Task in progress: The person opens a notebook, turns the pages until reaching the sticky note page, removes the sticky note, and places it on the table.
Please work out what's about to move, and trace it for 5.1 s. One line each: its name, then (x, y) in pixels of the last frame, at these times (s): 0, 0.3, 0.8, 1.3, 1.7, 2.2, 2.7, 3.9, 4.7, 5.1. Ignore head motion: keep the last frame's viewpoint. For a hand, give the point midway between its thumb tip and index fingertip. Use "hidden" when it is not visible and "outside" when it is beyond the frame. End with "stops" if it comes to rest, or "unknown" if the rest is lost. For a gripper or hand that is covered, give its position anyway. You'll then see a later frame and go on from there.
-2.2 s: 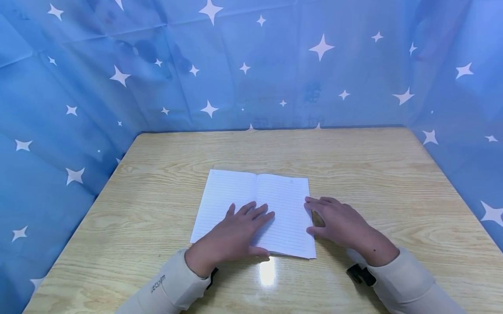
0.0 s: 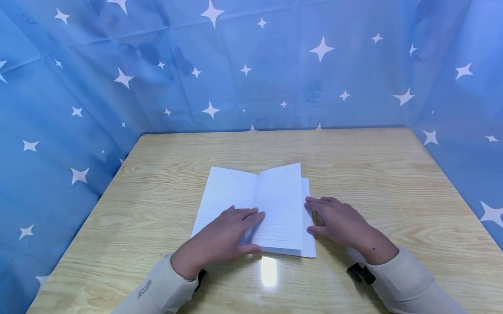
white lined notebook page: (279, 208) (272, 203) (262, 202) (247, 201) (245, 204) (239, 207) (233, 208) stops
left hand: (269, 232) (264, 225) (257, 219) (250, 216) (240, 212) (239, 214) (236, 219) (246, 221) (254, 221) (258, 223)

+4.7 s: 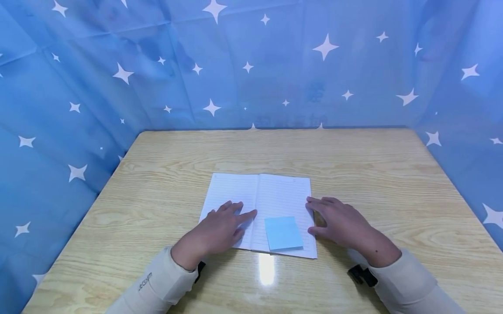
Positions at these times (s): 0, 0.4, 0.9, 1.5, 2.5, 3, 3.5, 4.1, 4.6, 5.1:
light blue sticky note: (284, 233) (284, 233) (284, 233) (284, 233) (283, 231) (282, 230) (283, 225) (284, 222) (286, 220) (290, 216)
right hand: (314, 218) (314, 218) (306, 223) (296, 239) (302, 245) (309, 244) (311, 241) (314, 236) (318, 232) (321, 227)

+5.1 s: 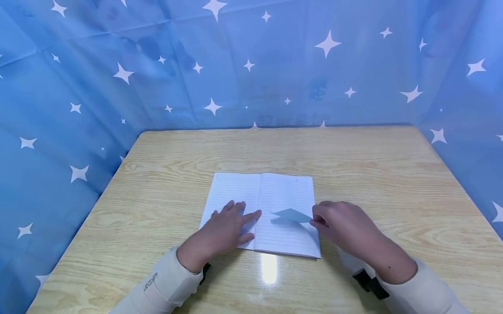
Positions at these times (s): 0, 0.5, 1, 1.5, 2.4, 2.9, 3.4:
light blue sticky note: (292, 215) (296, 209) (301, 204) (315, 190) (337, 195) (338, 206) hidden
right hand: (324, 227) (327, 223) (330, 218) (338, 210) (367, 206) (356, 216) unknown

